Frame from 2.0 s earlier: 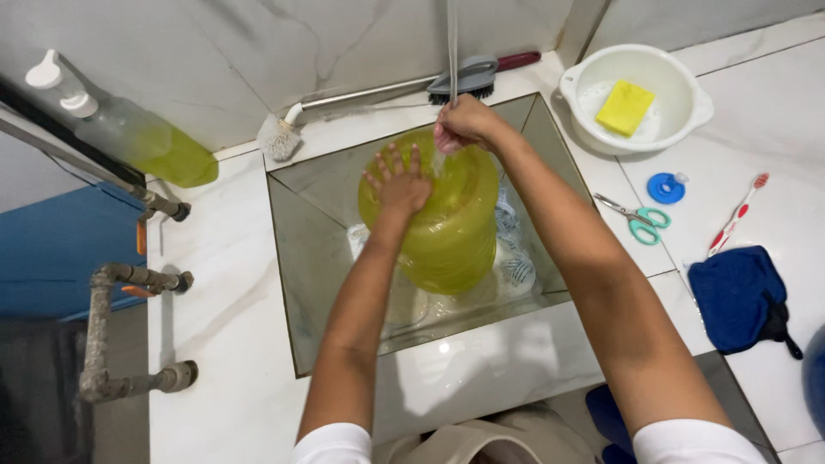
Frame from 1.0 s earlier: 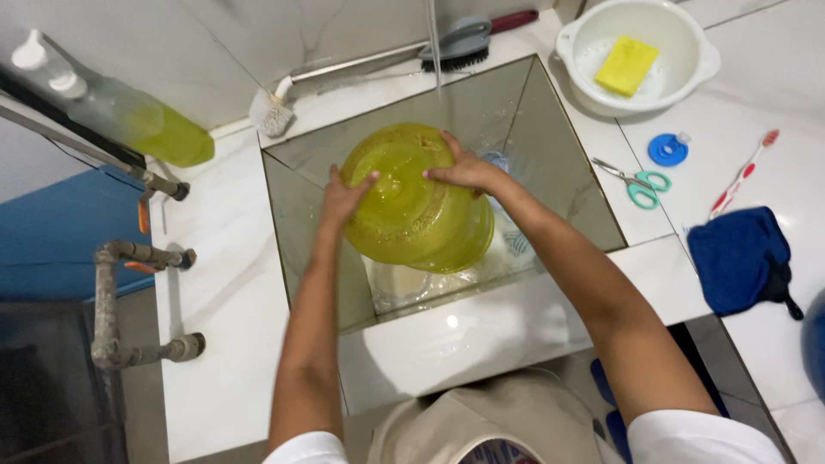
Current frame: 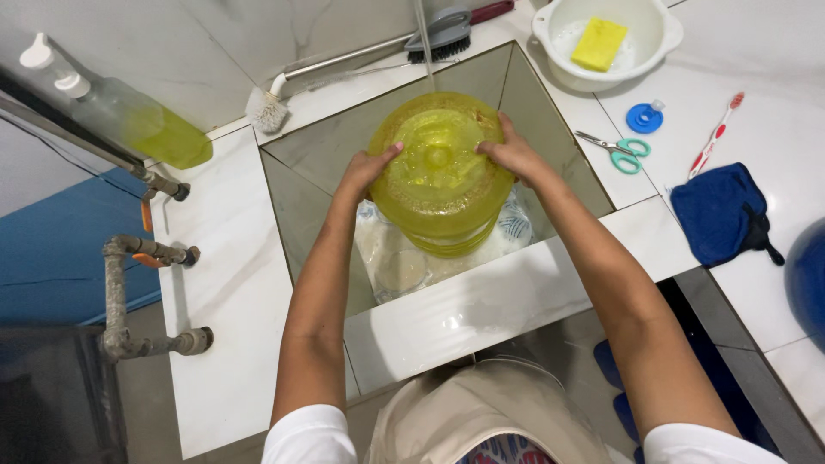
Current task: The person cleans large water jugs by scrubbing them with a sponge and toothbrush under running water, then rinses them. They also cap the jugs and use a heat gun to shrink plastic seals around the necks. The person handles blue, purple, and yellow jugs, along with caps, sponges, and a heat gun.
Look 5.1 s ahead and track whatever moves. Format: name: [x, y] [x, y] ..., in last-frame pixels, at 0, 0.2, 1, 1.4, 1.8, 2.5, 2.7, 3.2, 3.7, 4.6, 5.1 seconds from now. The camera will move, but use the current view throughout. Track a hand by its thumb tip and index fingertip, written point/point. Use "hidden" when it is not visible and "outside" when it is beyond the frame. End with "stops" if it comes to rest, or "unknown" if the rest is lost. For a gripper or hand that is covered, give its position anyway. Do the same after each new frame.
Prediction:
orange valve handle: [148, 260] [148, 260] [148, 260] [148, 260] [148, 260] [148, 260] [148, 260] [148, 260] [148, 260] [132, 256] [194, 257]
left hand: [402, 142]/[387, 161] [395, 145]/[382, 167] [441, 149]/[412, 106] [446, 135]/[433, 98] [445, 137]/[430, 105] [378, 143]/[377, 174] [384, 138]/[382, 171] [392, 147]/[365, 158] [444, 137]/[421, 109] [185, 237]/[117, 253] [307, 208]/[274, 209]
right hand: [478, 149]/[503, 110] [467, 147]/[490, 109] [404, 76]/[401, 88] [410, 71]/[410, 84] [439, 101]/[449, 97] [467, 137]/[502, 107] [472, 131]/[504, 104] [459, 137]/[488, 124] [414, 95]/[412, 88] [474, 151]/[485, 112] [471, 164]/[504, 118]

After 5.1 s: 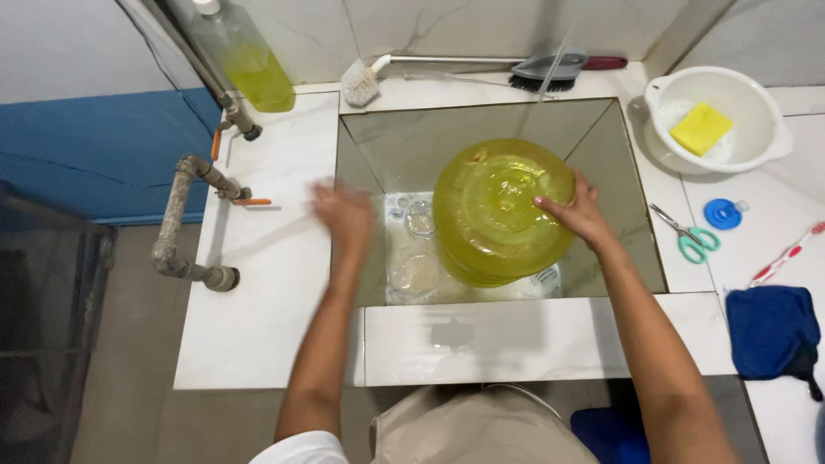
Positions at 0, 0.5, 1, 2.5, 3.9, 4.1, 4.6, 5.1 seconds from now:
yellow water jug: [503, 213] [582, 112] [590, 115] [750, 84] [648, 85] [774, 119] [680, 85] outside
left hand: [365, 190]/[332, 181] [391, 36]/[436, 15] [419, 154]/[457, 160] [729, 144]/[779, 128] [602, 161]/[644, 160] [603, 183]/[642, 188] [619, 204]/[657, 214] outside
right hand: [535, 202]/[579, 169] outside/[808, 56] [598, 168]/[565, 157] outside outside outside outside outside

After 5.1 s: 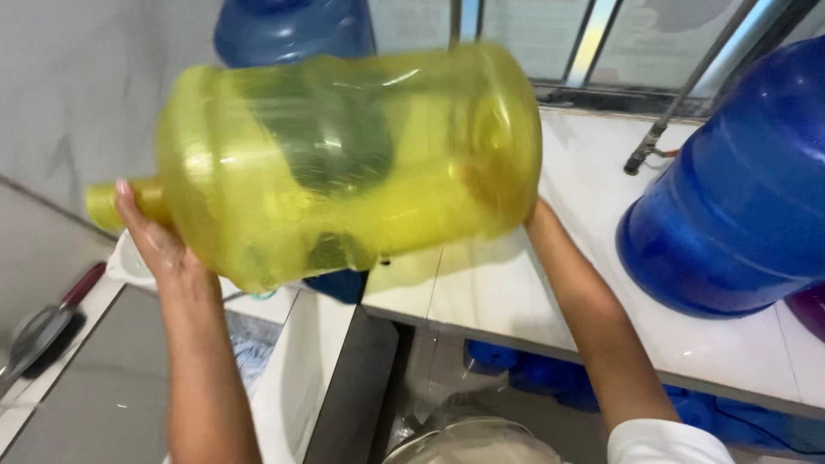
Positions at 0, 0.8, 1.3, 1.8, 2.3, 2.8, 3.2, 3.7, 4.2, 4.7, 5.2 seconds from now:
yellow water jug: [342, 168] [438, 144] [438, 140] [433, 161] stops
blue jug cap: [242, 259] [242, 259] [242, 259] [242, 259] [236, 262] [85, 358] [22, 403] [73, 385] [115, 370] [182, 316] [175, 310]
red and white toothbrush: [292, 226] [292, 226] [292, 226] [292, 226] [292, 226] [292, 226] [292, 226] [292, 226] [297, 229] [239, 284] [214, 311]
left hand: [130, 183]/[157, 175] [455, 28]/outside [459, 31]/outside [244, 210]/[249, 203] [246, 272]/[229, 258] [76, 354]/[85, 348] [6, 388]/[29, 381] [64, 347]/[82, 341] [90, 357]/[115, 346] [151, 305]/[180, 291] [145, 306]/[168, 292]
right hand: [492, 125]/[459, 135] [475, 96]/[454, 102] [471, 87]/[456, 92] [482, 272]/[489, 277] [252, 253]/[258, 240] [49, 368]/[51, 348] outside [19, 413]/outside [284, 234]/[300, 229] [249, 288]/[247, 279] [222, 323]/[222, 317]

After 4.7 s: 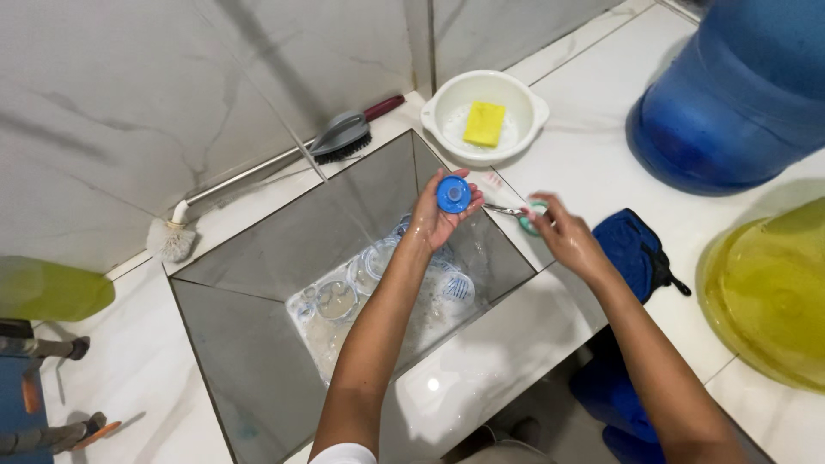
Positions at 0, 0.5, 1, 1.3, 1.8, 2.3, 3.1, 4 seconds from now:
blue jug cap: [452, 195] [456, 188] [454, 226] [381, 199] [327, 193] [579, 271] hidden hidden
red and white toothbrush: [516, 200] [489, 214] [483, 218] [518, 184] [563, 196] [572, 202] stops
left hand: [439, 168]/[466, 171] [439, 167]/[461, 167] [467, 204]/[463, 217] [386, 164]/[391, 176] [332, 157]/[337, 160] [565, 266]/[562, 255] outside outside
right hand: [538, 216]/[536, 204] [503, 238]/[498, 228] [500, 213]/[506, 210] [536, 200]/[529, 184] [559, 229]/[556, 202] [742, 366]/[739, 352] unknown

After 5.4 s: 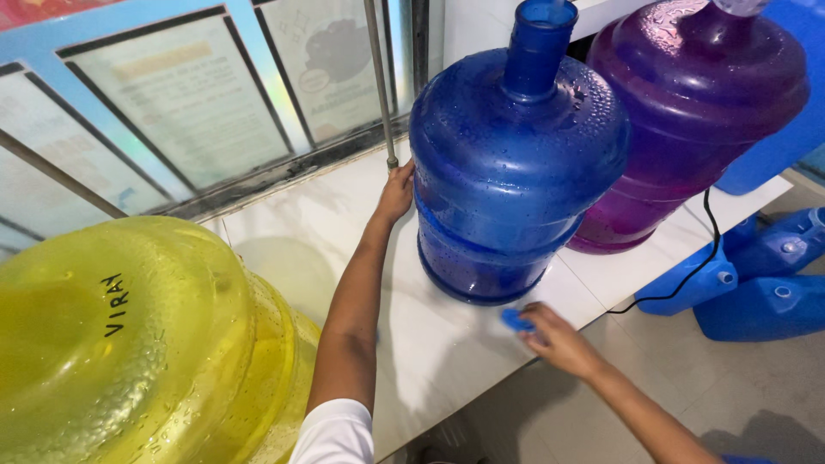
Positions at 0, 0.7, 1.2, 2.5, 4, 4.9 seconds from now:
purple water jug: [677, 122] [677, 122] [677, 122] [677, 122] [590, 136] [508, 178]
blue jug cap: [517, 320] [658, 217] [655, 62] [506, 18] [524, 16] [524, 16]
left hand: [414, 173]/[421, 147] [440, 174]/[434, 163] [370, 141]/[366, 141] outside [581, 221]/[570, 199] [481, 244]/[477, 251]
right hand: [525, 338]/[520, 318] [695, 213]/[657, 211] [670, 59]/[678, 23] [488, 55]/[485, 6] [640, 122]/[629, 121] [535, 112]/[523, 110]

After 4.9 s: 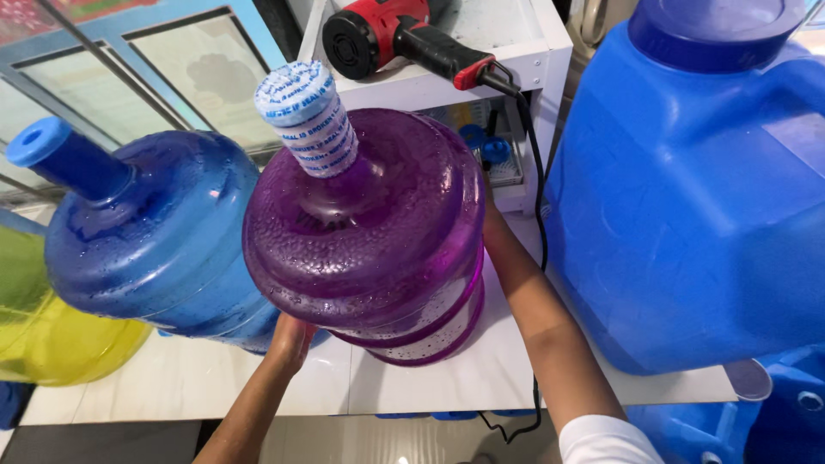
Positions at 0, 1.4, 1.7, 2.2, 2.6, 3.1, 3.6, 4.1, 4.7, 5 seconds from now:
purple water jug: [374, 232] [398, 241] stops
white and blue printed plastic seal: hidden [417, 159] [238, 103] [1, 106] [59, 74] [161, 70] [204, 84] [201, 68] [223, 74] [220, 87]
red and black heat gun: [400, 36] [400, 36] [400, 36] [394, 5] [430, 89] [498, 248] [270, 247] [145, 224] [127, 194] [133, 187]
left hand: [313, 289]/[326, 292] [420, 232]/[427, 171] [196, 120]/[214, 116] outside [14, 64]/[33, 62] [182, 85]/[143, 45] [232, 121]/[197, 73] [230, 99]/[200, 64] [258, 111]/[208, 81] [247, 130]/[218, 79]
right hand: [440, 168]/[434, 161] [443, 219]/[449, 183] [458, 4]/outside [405, 28]/[430, 3] [434, 39]/[457, 19] [490, 159]/[489, 144] [340, 296]/[339, 279] [241, 295]/[258, 270] [219, 257]/[244, 235] [228, 247]/[252, 227]

